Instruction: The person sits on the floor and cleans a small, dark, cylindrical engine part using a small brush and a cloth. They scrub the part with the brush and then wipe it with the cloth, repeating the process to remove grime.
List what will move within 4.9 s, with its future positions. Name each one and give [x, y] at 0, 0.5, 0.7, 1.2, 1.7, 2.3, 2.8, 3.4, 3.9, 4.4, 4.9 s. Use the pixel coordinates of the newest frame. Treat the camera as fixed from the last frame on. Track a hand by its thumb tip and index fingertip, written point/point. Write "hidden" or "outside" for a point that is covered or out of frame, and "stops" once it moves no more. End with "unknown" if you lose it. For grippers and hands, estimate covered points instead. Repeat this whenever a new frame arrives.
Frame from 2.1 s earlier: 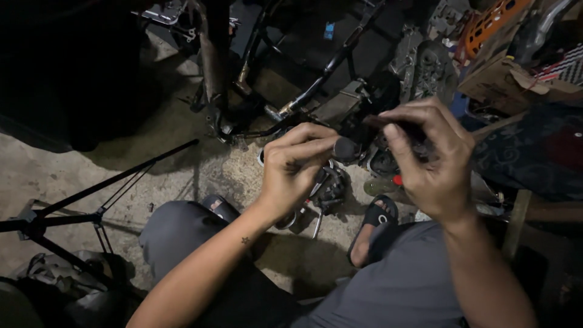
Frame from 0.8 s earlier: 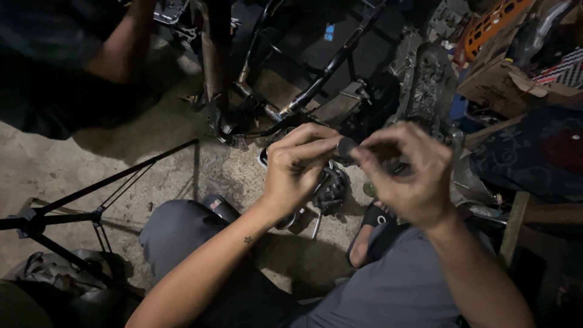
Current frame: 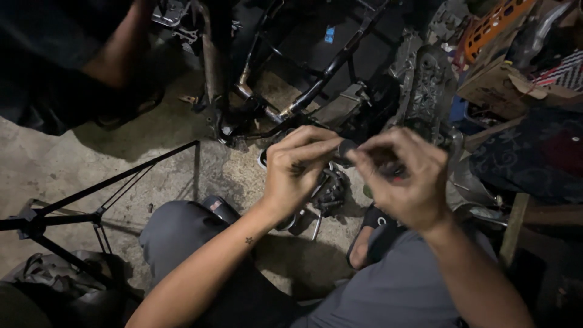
small dark scrap of abrasive cloth: [353, 151] [356, 146] [355, 150] [374, 132] [357, 145] [354, 145] [350, 149] [355, 144] [348, 154] [365, 139] [355, 144]
left hand: [338, 147]/[347, 140] [338, 146]/[345, 141] [337, 145]/[344, 140] [331, 142]/[340, 138] [332, 142]/[340, 136] [331, 141]/[339, 136] [331, 140]/[339, 136] [331, 142]/[339, 139] [331, 143]/[340, 140] [329, 142]/[339, 139] [324, 141]/[340, 140]
right hand: [359, 149]/[368, 149] [360, 146]/[370, 147] [360, 147]/[369, 146] [380, 132]/[384, 128] [363, 147]/[360, 152] [356, 149]/[356, 150] [354, 149]/[351, 157] [359, 150]/[355, 160] [354, 151]/[353, 163] [373, 138]/[371, 151] [360, 147]/[357, 159]

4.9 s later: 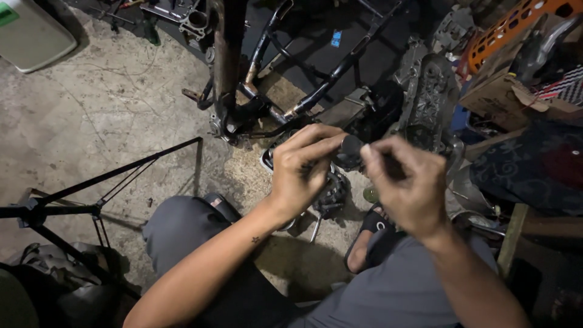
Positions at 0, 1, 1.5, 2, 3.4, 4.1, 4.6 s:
small dark scrap of abrasive cloth: [365, 148] [366, 145] [363, 151] [359, 154] [364, 147] [353, 154] [360, 148]
right hand: [370, 150]/[366, 162] [368, 152]/[364, 163] [363, 156]/[362, 167] [365, 153]/[362, 166] [371, 152]/[366, 161] [356, 157]/[354, 169] [363, 149]/[361, 162]

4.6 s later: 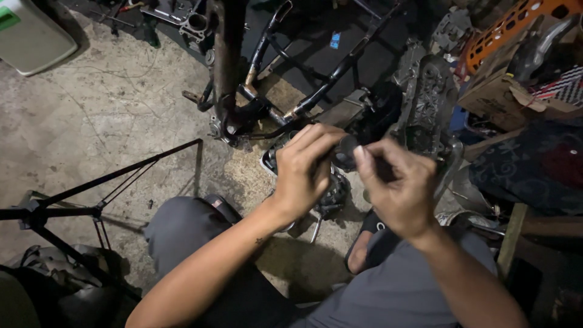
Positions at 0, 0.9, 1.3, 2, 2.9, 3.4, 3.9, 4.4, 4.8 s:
small dark scrap of abrasive cloth: [359, 149] [362, 144] [380, 132] [357, 152] [344, 164] [367, 143] [365, 142] [372, 144] [364, 143]
left hand: [329, 148]/[349, 143] [332, 151]/[352, 148] [332, 152]/[350, 146] [338, 148]/[351, 149] stops
right hand: [363, 149]/[360, 162] [364, 149]/[361, 164] [383, 137]/[378, 150] [365, 152]/[366, 159] [357, 158]/[355, 170] [375, 144]/[374, 156] [367, 145]/[367, 158] [384, 142]/[383, 150] [368, 147]/[374, 153]

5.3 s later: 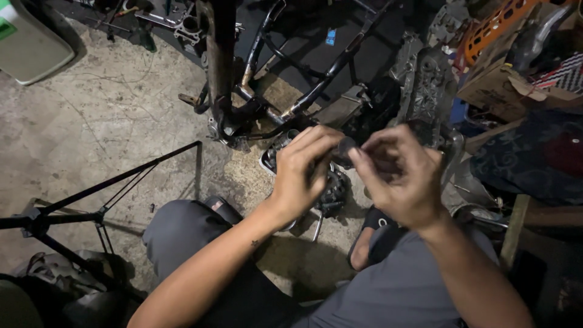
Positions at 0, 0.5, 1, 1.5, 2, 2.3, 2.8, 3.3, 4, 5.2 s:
small dark round-headed engine valve: [346, 147] [345, 148] [347, 139] [347, 142] [335, 137] [340, 144] [343, 149] [342, 147] [346, 152] [347, 155]
small dark scrap of abrasive cloth: [353, 150] [364, 140] [370, 134] [352, 144] [360, 133] [352, 147] [363, 141] [364, 133] [364, 143] [362, 148]
left hand: [330, 150]/[345, 148] [333, 148]/[345, 145] [344, 145]/[349, 127] [348, 149]/[349, 136] [334, 145]/[332, 141] [335, 146]/[333, 148] [337, 146]/[338, 145] [336, 148]/[342, 142] [337, 148]/[343, 139] [340, 151]/[349, 149]
right hand: [365, 145]/[373, 147] [370, 138]/[377, 139] [384, 128]/[383, 126] [354, 143]/[356, 141] [368, 136]/[371, 137] [362, 142]/[365, 143] [369, 136]/[372, 137] [369, 134]/[370, 136] [372, 136]/[373, 140] [369, 140]/[373, 144]

